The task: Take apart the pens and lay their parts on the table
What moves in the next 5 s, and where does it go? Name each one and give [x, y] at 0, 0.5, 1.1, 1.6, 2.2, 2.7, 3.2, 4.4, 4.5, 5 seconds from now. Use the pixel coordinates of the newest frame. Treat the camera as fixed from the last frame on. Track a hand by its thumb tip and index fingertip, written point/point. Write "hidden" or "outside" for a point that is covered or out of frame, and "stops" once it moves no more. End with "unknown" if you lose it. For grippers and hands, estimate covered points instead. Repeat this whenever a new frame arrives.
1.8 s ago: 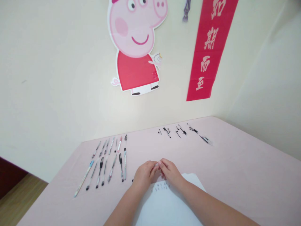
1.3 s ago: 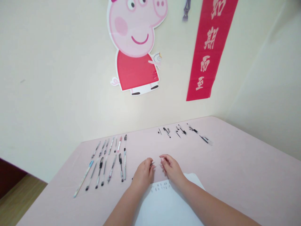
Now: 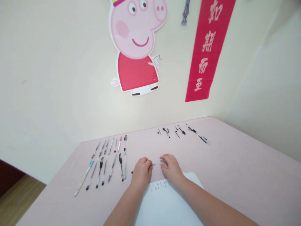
thin black ink refill: hidden [151, 164] [148, 159] [146, 156] [144, 157] stops
clear pen barrel with black end: [133, 171] [133, 171] [145, 169] [157, 167] [158, 163] stops
left hand: [152, 166]/[153, 167] [150, 167]/[152, 165] [146, 163]/[149, 161] [147, 157]/[147, 156] [150, 158]/[151, 156] stops
right hand: [164, 165]/[160, 160] [165, 164]/[160, 159] [165, 164]/[160, 159] [157, 164]/[157, 175] [158, 161]/[159, 170] [157, 164]/[160, 169] [157, 163]/[159, 169] stops

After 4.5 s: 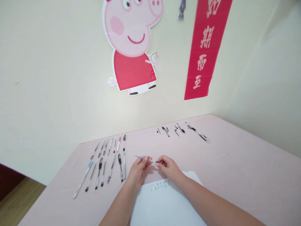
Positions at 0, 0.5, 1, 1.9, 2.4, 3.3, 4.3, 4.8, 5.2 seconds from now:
thin black ink refill: [142, 158] [143, 159] [143, 159] [143, 159] [142, 158] [141, 158] [145, 158] [151, 158] [153, 161]
left hand: [148, 157]/[148, 158] [148, 157]/[148, 158] [148, 157]/[148, 158] [148, 158]/[148, 157] [146, 157]/[147, 157] [147, 157]/[147, 157] [140, 153]/[140, 155] [148, 159]/[146, 159] [156, 168]/[146, 154]
right hand: [156, 164]/[158, 164] [156, 163]/[158, 166] [158, 160]/[158, 168] [158, 162]/[159, 168] [159, 163]/[159, 163] [159, 166]/[156, 162] [160, 164]/[158, 165] [164, 164]/[163, 165] [163, 164]/[162, 162]

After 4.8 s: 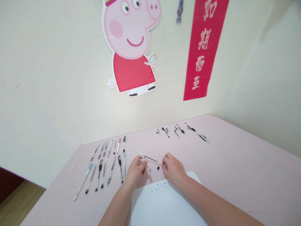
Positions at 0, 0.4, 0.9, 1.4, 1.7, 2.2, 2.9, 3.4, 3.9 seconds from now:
thin black ink refill: [151, 159] [153, 162] [152, 161] [153, 161] [152, 160] [152, 161] [154, 151] stops
clear pen barrel with black end: [158, 168] [158, 168] [159, 166] [160, 165] [160, 166] [157, 164] [165, 154] [180, 147] [195, 142]
left hand: [148, 160]/[146, 160] [156, 168]/[146, 155] [152, 165]/[150, 157] [151, 164]/[152, 159] [152, 165]/[154, 161] stops
right hand: [164, 165]/[163, 166] [163, 165]/[162, 163] [160, 165]/[159, 163] [161, 168]/[158, 164] [161, 167]/[157, 163] [160, 166]/[157, 165] [169, 157]/[166, 157] [183, 149]/[181, 150] [197, 142]/[196, 142]

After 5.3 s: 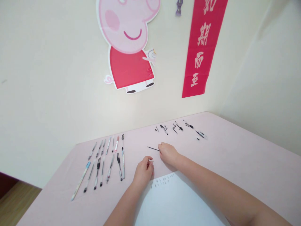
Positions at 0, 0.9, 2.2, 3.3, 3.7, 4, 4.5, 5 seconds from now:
thin black ink refill: [153, 149] [191, 135] stops
white pen barrel: [123, 166] [123, 166] [123, 166] [123, 166] [123, 166] [123, 161] [123, 154] [153, 164]
translucent blue pen cap: [123, 153] [123, 153] [123, 153] [123, 153] [123, 153] [130, 152] [142, 151] [156, 150]
left hand: [152, 163]/[154, 161] [152, 163]/[154, 161] [152, 163]/[153, 163] [151, 164]/[153, 165] [149, 161]/[151, 161] [133, 158]/[133, 156] [125, 161]/[126, 157] [155, 161]/[156, 160]
right hand: [162, 151]/[160, 151] [198, 141]/[197, 141] [159, 169]/[158, 168] [156, 173]/[154, 174] [156, 172]/[154, 174] [156, 172]/[154, 174] [156, 172]/[154, 174] [158, 155]/[157, 158]

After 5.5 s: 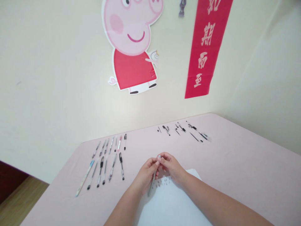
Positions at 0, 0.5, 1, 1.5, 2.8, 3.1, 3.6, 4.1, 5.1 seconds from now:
white pen barrel: [153, 177] [155, 168] [150, 176] [148, 173] [156, 165] stops
translucent blue pen cap: [159, 158] [159, 162] [163, 155] [158, 162] [160, 167] stops
left hand: [160, 162]/[161, 163] [159, 160]/[158, 165] [157, 163]/[158, 162] [153, 159]/[150, 162] [162, 164]/[157, 165] [160, 163]/[158, 167] stops
right hand: [159, 158]/[159, 159] [158, 157]/[155, 160] [163, 152]/[160, 151] [159, 164]/[155, 161] [158, 160]/[159, 160] [158, 160]/[159, 161] [159, 159]/[160, 160] [158, 159]/[158, 159] [158, 159]/[157, 158]

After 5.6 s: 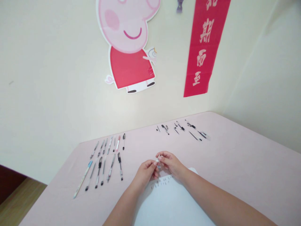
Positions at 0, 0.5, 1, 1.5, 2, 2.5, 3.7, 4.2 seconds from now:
white pen barrel: [156, 163] [154, 163] [148, 172] [150, 173] [152, 175] [154, 176] [154, 168] [154, 163]
black ink refill: hidden hidden hidden hidden hidden [170, 147] [159, 162] [161, 154]
left hand: [159, 162]/[159, 166] [157, 161]/[158, 164] [153, 159]/[154, 161] [155, 160]/[157, 162] [157, 162]/[160, 166] [160, 165]/[162, 170] [154, 164]/[149, 155] [148, 165]/[151, 157]
right hand: [158, 158]/[157, 157] [161, 157]/[159, 154] [163, 161]/[159, 161] [161, 158]/[158, 156] [158, 156]/[159, 158] [173, 138]/[173, 142] [162, 160]/[159, 159] [156, 172]/[158, 161]

